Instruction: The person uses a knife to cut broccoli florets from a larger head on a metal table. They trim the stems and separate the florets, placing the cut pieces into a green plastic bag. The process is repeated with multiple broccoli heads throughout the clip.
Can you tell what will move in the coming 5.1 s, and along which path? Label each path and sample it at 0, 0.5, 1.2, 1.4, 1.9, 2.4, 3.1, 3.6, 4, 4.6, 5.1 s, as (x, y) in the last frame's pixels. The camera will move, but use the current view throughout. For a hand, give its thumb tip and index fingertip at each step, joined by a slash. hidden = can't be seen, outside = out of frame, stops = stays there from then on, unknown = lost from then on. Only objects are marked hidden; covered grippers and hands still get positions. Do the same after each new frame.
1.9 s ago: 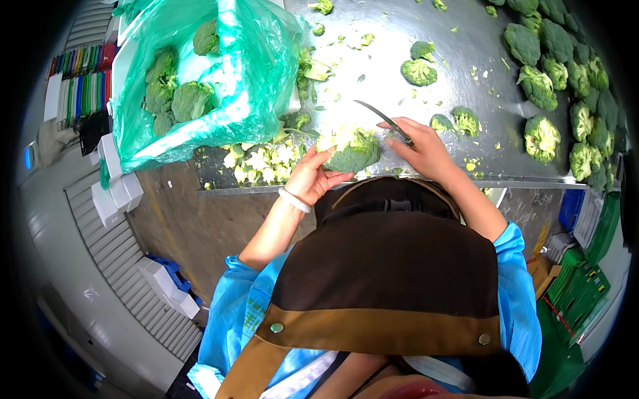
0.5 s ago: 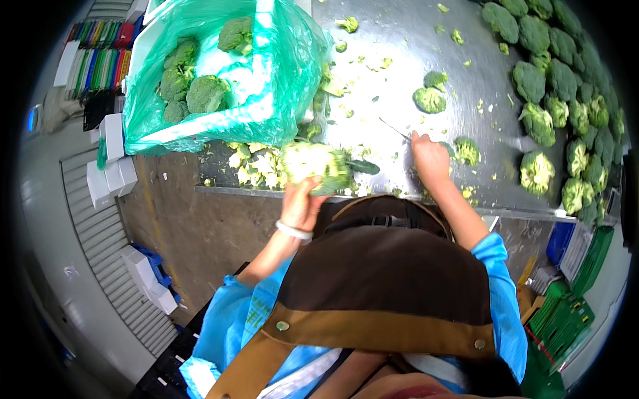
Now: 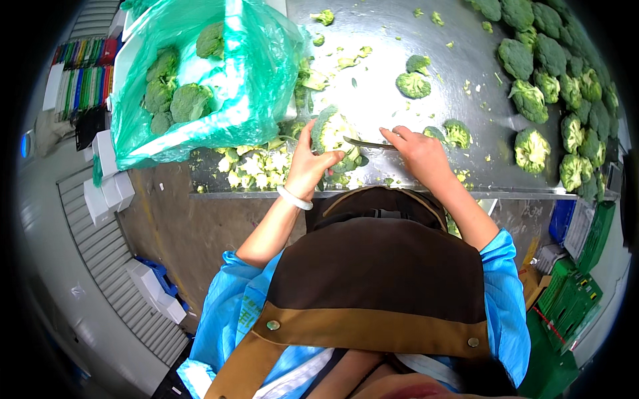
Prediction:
curved knife: (375, 146) (395, 153) (405, 152) (425, 128) (418, 129) (411, 130) (405, 136) (442, 103) (423, 116) (397, 134) (401, 137)
broccoli head: (336, 140) (374, 141) (384, 138) (388, 130) (381, 119) (369, 120) (385, 153) (378, 118) (391, 132) (380, 112) (386, 109)
dark broccoli floret: hidden hidden hidden hidden (446, 100) (451, 71) stops
left hand: (342, 154)/(320, 122) (371, 151)/(366, 123) (379, 144)/(380, 125) (384, 147)/(379, 110) (379, 137)/(369, 103) (365, 126)/(349, 114) (384, 158)/(388, 136) (364, 105)/(376, 101) (388, 143)/(378, 100) (373, 130)/(356, 97) (370, 128)/(367, 97)
right hand: (405, 150)/(386, 133) (416, 167)/(406, 159) (406, 174)/(397, 168) (407, 148)/(411, 145) (438, 149)/(439, 136) (395, 151)/(404, 138) (398, 149)/(395, 154) (420, 141)/(435, 115) (407, 152)/(409, 117) (410, 158)/(408, 151) (408, 159)/(410, 155)

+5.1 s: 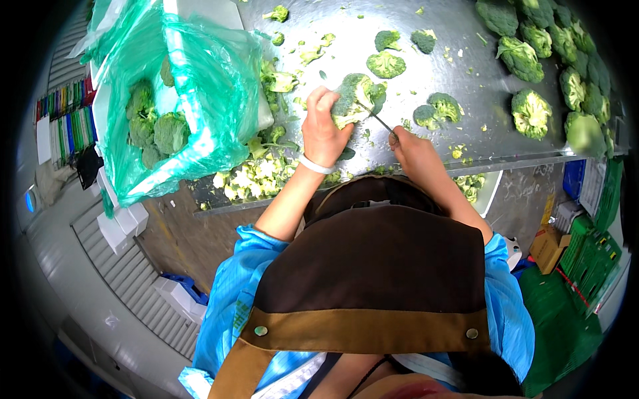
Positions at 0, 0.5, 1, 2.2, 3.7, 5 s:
curved knife: (382, 123) (374, 122) (388, 130) (417, 110) (392, 108) (376, 128)
broccoli head: (357, 99) (354, 108) (363, 124) (394, 137) (375, 131) (367, 132)
left hand: (347, 121)/(333, 91) (354, 133)/(324, 99) (365, 144)/(349, 103) (387, 143)/(393, 123) (370, 140)/(362, 123) (357, 132)/(358, 118)
right hand: (394, 145)/(395, 140) (386, 142)/(386, 136) (392, 158)/(384, 152) (410, 146)/(403, 126) (381, 145)/(387, 122) (394, 143)/(391, 144)

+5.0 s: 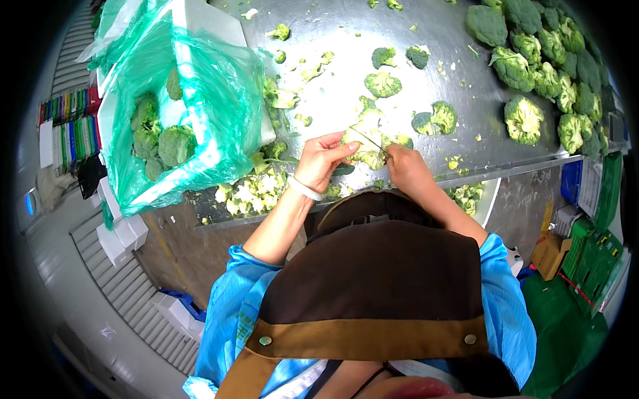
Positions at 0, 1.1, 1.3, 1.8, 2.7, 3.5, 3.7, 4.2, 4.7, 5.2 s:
curved knife: (374, 143) (414, 115) (402, 125) (379, 143) (398, 138) (425, 105) (404, 134) (387, 133) (384, 133) (397, 145)
broccoli head: (365, 147) (387, 139) (364, 124) (371, 134) (375, 146) (389, 127) (361, 117) (366, 120) (373, 128) (375, 138)
left hand: (356, 146)/(357, 133) (375, 150)/(372, 119) (353, 128)/(358, 123) (355, 137)/(362, 133) (361, 146)/(367, 141) (379, 147)/(375, 113) (366, 134)/(353, 103) (362, 133)/(358, 112) (367, 137)/(366, 122) (368, 137)/(374, 130)
right hand: (392, 157)/(389, 158) (390, 150)/(395, 123) (407, 147)/(402, 127) (401, 157)/(391, 146) (396, 163)/(388, 159) (408, 129)/(408, 119) (408, 145)/(401, 135) (401, 154)/(392, 145) (395, 154)/(390, 148) (393, 177)/(378, 164)

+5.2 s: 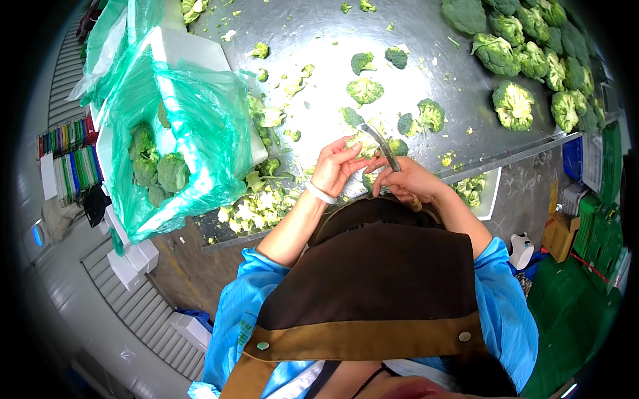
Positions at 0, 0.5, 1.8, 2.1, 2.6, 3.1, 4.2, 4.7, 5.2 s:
curved knife: (385, 150) (402, 114) (421, 152) (363, 149) (421, 99) (405, 135) (435, 120) (438, 121) (493, 203)
broccoli head: (363, 146) (380, 139) (393, 133) (353, 155) (321, 144) (387, 147) hidden hidden hidden
pale round broccoli floret: (364, 91) (364, 91) (364, 91) (364, 91) (364, 91) (364, 91) (364, 91) (427, 128) hidden
left hand: (356, 145)/(362, 138) (371, 154)/(370, 126) (397, 143)/(392, 117) (359, 159)/(356, 145) (323, 151)/(318, 131) (385, 169)/(387, 122) (357, 76)/(384, 37) (407, 131)/(426, 101) (412, 163)/(404, 150)
right hand: (384, 182)/(369, 171) (384, 139)/(389, 143) (417, 127)/(405, 141) (392, 148)/(377, 134) (411, 125)/(404, 115) (410, 168)/(409, 130) (422, 147)/(438, 123) (420, 154)/(432, 125) (476, 214)/(484, 201)

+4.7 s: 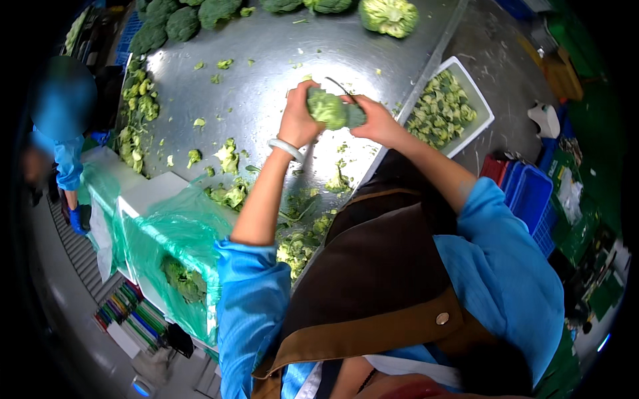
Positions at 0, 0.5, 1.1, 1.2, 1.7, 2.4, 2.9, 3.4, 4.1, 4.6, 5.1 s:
curved knife: (344, 91) (464, 107) (425, 109) (458, 105) (405, 99) (327, 127) (324, 143) (300, 160) (292, 191) (286, 218) (275, 204)
leafy broccoli head: (168, 243) (168, 243) (168, 243) (168, 243) (168, 243) (168, 243) hidden hidden (205, 262) (279, 232) (276, 255)
left hand: (330, 122)/(320, 87) (355, 143)/(342, 138) (245, 142)/(222, 143) (220, 143)/(205, 148) (371, 160)/(365, 140) (215, 308)/(210, 277) (187, 223)/(175, 211) (175, 272)/(167, 258) (194, 286)/(198, 257) (263, 255)/(275, 229) (284, 275)/(267, 262)
right hand: (355, 130)/(345, 98) (458, 132)/(455, 113) (424, 137)/(419, 113) (458, 130)/(457, 108) (411, 122)/(405, 111) (337, 132)/(323, 126) (348, 147)/(340, 145) (322, 156)/(317, 156) (320, 151)/(291, 154) (300, 190)/(273, 198) (285, 182)/(263, 194)

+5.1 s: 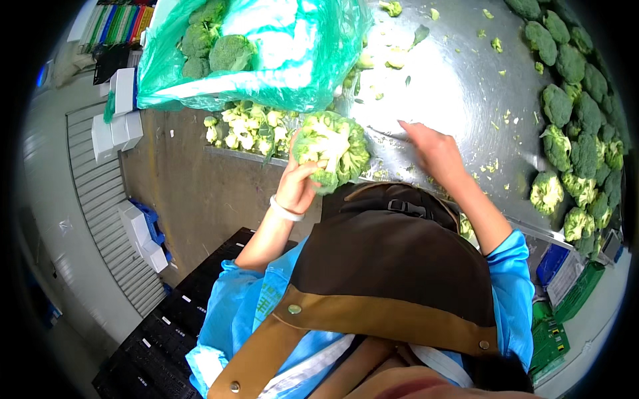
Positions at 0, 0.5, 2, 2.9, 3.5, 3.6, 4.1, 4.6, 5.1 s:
curved knife: (392, 137) (410, 169) (440, 170) (442, 171) (449, 162) (441, 172) (431, 167) (434, 174) (463, 150)
leafy broccoli head: (329, 151) (379, 152) (420, 146) (416, 156) (417, 147) (415, 146) (416, 146) (431, 156) (417, 151)
left hand: (323, 175)/(313, 141) (376, 169)/(375, 116) (412, 158)/(424, 124) (421, 156)/(413, 128) (414, 165)/(412, 127) (410, 162)/(409, 126) (409, 159)/(416, 122) (421, 169)/(431, 131) (408, 158)/(420, 127)
right hand: (419, 144)/(403, 123) (441, 180)/(429, 158) (455, 187)/(448, 173) (450, 193)/(450, 188) (448, 179)/(448, 167) (447, 189)/(445, 177) (446, 186)/(444, 181) (442, 194)/(442, 190) (441, 165)/(453, 154)

